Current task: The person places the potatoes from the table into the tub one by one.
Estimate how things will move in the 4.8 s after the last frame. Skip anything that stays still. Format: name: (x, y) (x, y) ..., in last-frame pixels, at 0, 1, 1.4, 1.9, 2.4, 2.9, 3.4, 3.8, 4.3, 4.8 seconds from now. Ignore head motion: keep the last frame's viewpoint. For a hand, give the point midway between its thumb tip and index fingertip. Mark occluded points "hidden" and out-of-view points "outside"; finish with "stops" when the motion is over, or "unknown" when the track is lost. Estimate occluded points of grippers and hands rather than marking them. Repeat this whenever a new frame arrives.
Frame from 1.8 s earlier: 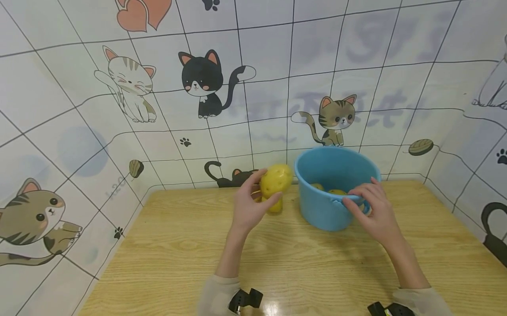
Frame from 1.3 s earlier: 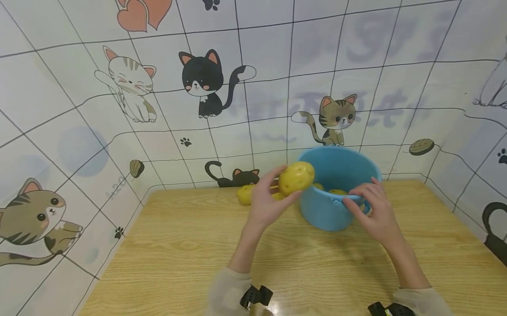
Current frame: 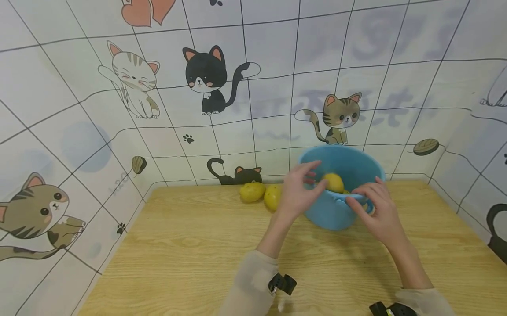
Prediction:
yellow potato: (333, 183) (353, 188) stops
left hand: (327, 172) (306, 178) (292, 180) (284, 184) (281, 189) (281, 192) (284, 196) (283, 196) (280, 197) (277, 196)

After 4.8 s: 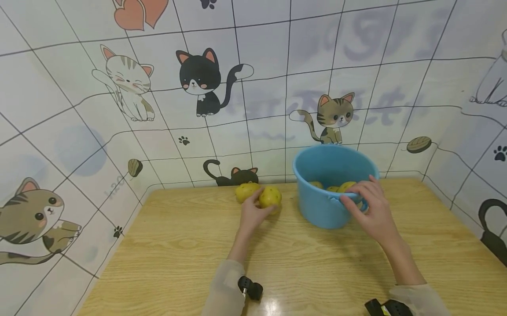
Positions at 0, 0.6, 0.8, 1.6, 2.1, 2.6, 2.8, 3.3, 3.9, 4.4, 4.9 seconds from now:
yellow potato: (270, 197) (272, 184) (272, 182) (284, 170) (298, 165) (310, 167) (313, 167) (312, 183) stops
left hand: (273, 196) (275, 185) (275, 182) (287, 171) (301, 166) (312, 166) (316, 165) (321, 170) (310, 173) (285, 169) (269, 173)

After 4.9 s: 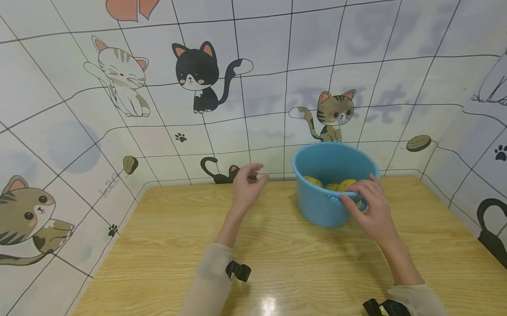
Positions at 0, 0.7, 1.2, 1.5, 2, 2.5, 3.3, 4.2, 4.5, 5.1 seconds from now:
yellow potato: (246, 191) (246, 191) (246, 191) (246, 191) (246, 189) (246, 191) (249, 181) (268, 164) (282, 162) (302, 164)
left hand: (268, 171) (250, 176) (245, 182) (246, 185) (249, 187) (249, 190) (251, 182) (269, 165) (281, 163) (302, 164)

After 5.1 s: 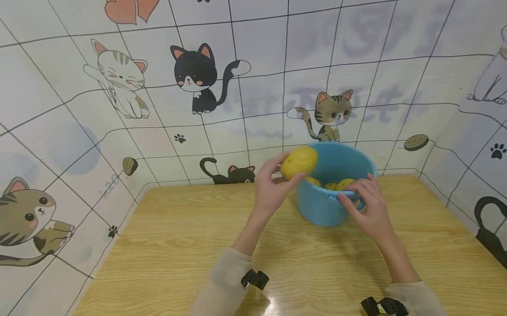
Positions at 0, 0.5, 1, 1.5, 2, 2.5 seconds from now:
yellow potato: (299, 163) (313, 164) (317, 165) (330, 184) stops
left hand: (299, 164) (313, 164) (318, 164) (318, 169) (310, 178) (305, 181)

